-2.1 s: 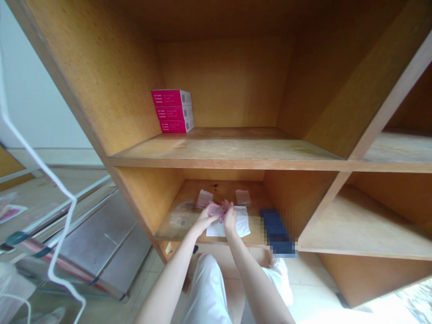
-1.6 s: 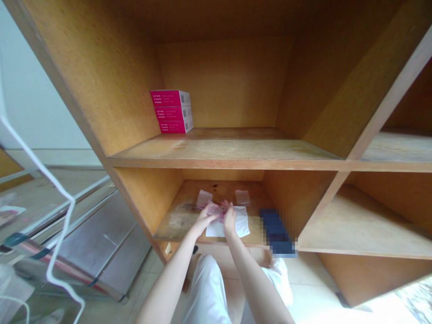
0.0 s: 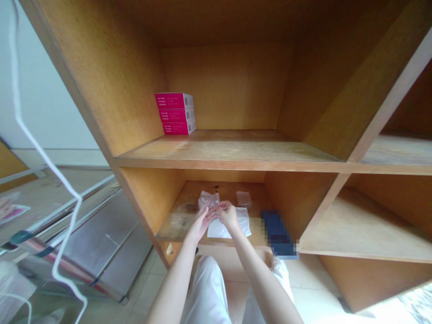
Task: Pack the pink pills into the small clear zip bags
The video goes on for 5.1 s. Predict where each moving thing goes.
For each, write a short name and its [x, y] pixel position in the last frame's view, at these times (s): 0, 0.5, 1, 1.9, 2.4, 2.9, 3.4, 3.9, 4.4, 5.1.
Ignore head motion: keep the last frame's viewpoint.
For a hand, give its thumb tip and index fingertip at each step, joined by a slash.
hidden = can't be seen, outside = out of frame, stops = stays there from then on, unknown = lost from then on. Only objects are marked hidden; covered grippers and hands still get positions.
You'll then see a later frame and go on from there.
small clear zip bag: [212, 204] [217, 205] [219, 211] [217, 216] [218, 216] [218, 221] [218, 225] [218, 224] [217, 222] [217, 212]
left hand: [208, 208]/[212, 202] [210, 211]/[213, 206] [210, 211]/[213, 208] [212, 212]/[212, 211] [213, 213]/[213, 212] [216, 216]/[216, 216] [218, 218]/[218, 217] [218, 218]/[218, 217] [217, 215]/[218, 216] [211, 211]/[216, 209]
right hand: [219, 207]/[218, 206] [226, 204]/[227, 197] [229, 206]/[229, 199] [224, 211]/[224, 214] [225, 214]/[225, 217] [224, 215]/[223, 218] [221, 218]/[220, 220] [221, 217]/[219, 219] [222, 216]/[219, 219] [226, 215]/[223, 215]

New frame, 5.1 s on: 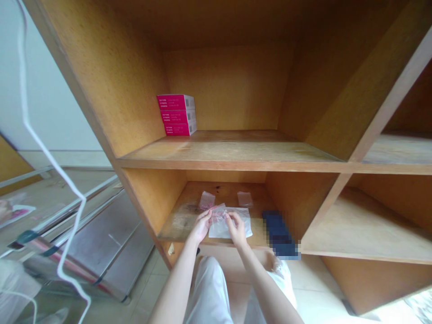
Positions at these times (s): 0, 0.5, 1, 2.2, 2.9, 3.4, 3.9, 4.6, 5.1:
small clear zip bag: [219, 212] [239, 194] [243, 196] stops
small clear zip bag: [207, 200] [207, 200] [207, 200] [207, 200] [208, 199] [208, 194] [214, 207] [210, 213] [209, 213]
left hand: [212, 212]/[218, 209] [213, 213]/[216, 207] [213, 213]/[216, 207] [207, 205]/[206, 200] [211, 205]/[211, 207] [202, 195]/[201, 195] [204, 206]/[203, 206] [210, 212]/[210, 214] [206, 213]/[210, 214]
right hand: [227, 216]/[225, 215] [242, 196]/[243, 192] [245, 195]/[245, 192] [235, 208]/[232, 205] [234, 210]/[232, 205] [234, 209]/[232, 204] [223, 205]/[222, 206] [213, 218]/[205, 217] [213, 218]/[205, 217]

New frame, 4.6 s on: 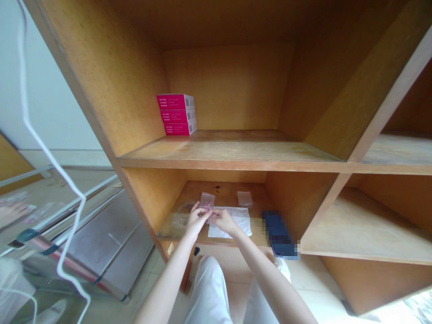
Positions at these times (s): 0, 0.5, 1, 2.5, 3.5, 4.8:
left hand: [210, 212]/[210, 213] [206, 212]/[209, 214] [206, 213]/[208, 215] [206, 211]/[207, 214] [204, 216]/[203, 208] [210, 214]/[207, 204]
right hand: [212, 218]/[205, 217] [212, 217]/[204, 217] [213, 215]/[211, 219] [214, 209]/[212, 215] [215, 212]/[218, 216] [210, 212]/[208, 215]

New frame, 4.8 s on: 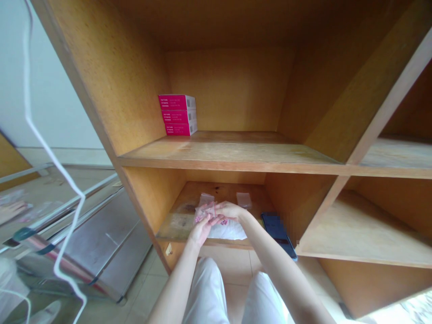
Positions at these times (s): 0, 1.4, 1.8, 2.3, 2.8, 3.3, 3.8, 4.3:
small clear zip bag: [206, 212] [207, 215] [216, 214] [217, 213] [217, 213] [215, 213] [211, 212] [205, 213]
left hand: [210, 215]/[207, 205] [212, 219]/[209, 211] [220, 220]/[217, 212] [218, 220]/[218, 211] [218, 220]/[219, 211] [216, 220]/[216, 210] [214, 219]/[213, 209] [211, 217]/[207, 211]
right hand: [209, 213]/[207, 216] [235, 205]/[228, 201] [233, 205]/[225, 202] [233, 206]/[225, 203] [233, 206]/[225, 204] [233, 206]/[225, 204] [233, 206]/[225, 204] [230, 207]/[224, 204]

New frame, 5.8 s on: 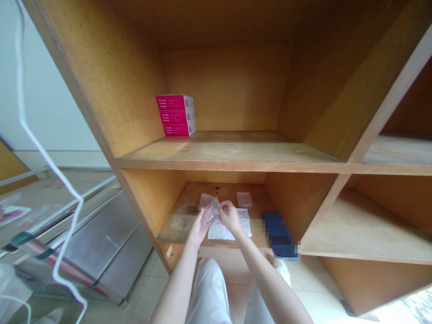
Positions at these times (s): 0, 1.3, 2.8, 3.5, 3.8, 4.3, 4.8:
small clear zip bag: [211, 211] [218, 220] [221, 227] [220, 231] stops
left hand: [204, 209]/[210, 205] [216, 215]/[217, 214] [217, 216]/[219, 216] [220, 219]/[221, 219] stops
right hand: [221, 208]/[220, 207] [227, 212]/[226, 214] [228, 214]/[227, 217] [225, 217]/[223, 219] [224, 219]/[223, 220] stops

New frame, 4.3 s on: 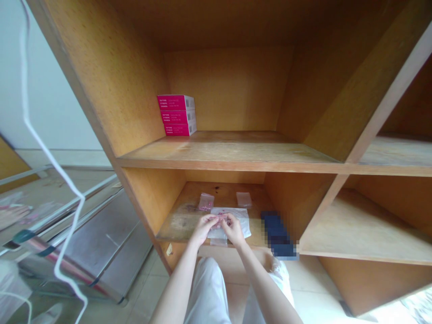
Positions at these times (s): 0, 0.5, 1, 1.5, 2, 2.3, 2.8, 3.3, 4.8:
small clear zip bag: [218, 229] [218, 229] [217, 229] [217, 228] [217, 226] [219, 221] [219, 213] [217, 211] [240, 194]
left hand: [219, 219]/[221, 219] [218, 219]/[220, 219] [218, 217]/[220, 217] [216, 216]/[219, 216] [215, 214]/[218, 215] [216, 215]/[218, 213] [215, 214]/[215, 210] [213, 214]/[212, 208] [207, 213]/[208, 208]
right hand: [221, 220]/[220, 219] [222, 219]/[219, 219] [223, 218]/[221, 218] [222, 218]/[220, 217] [224, 216]/[219, 216] [228, 213]/[222, 215] [229, 213]/[229, 208] [225, 216]/[219, 216] [244, 193]/[245, 192]

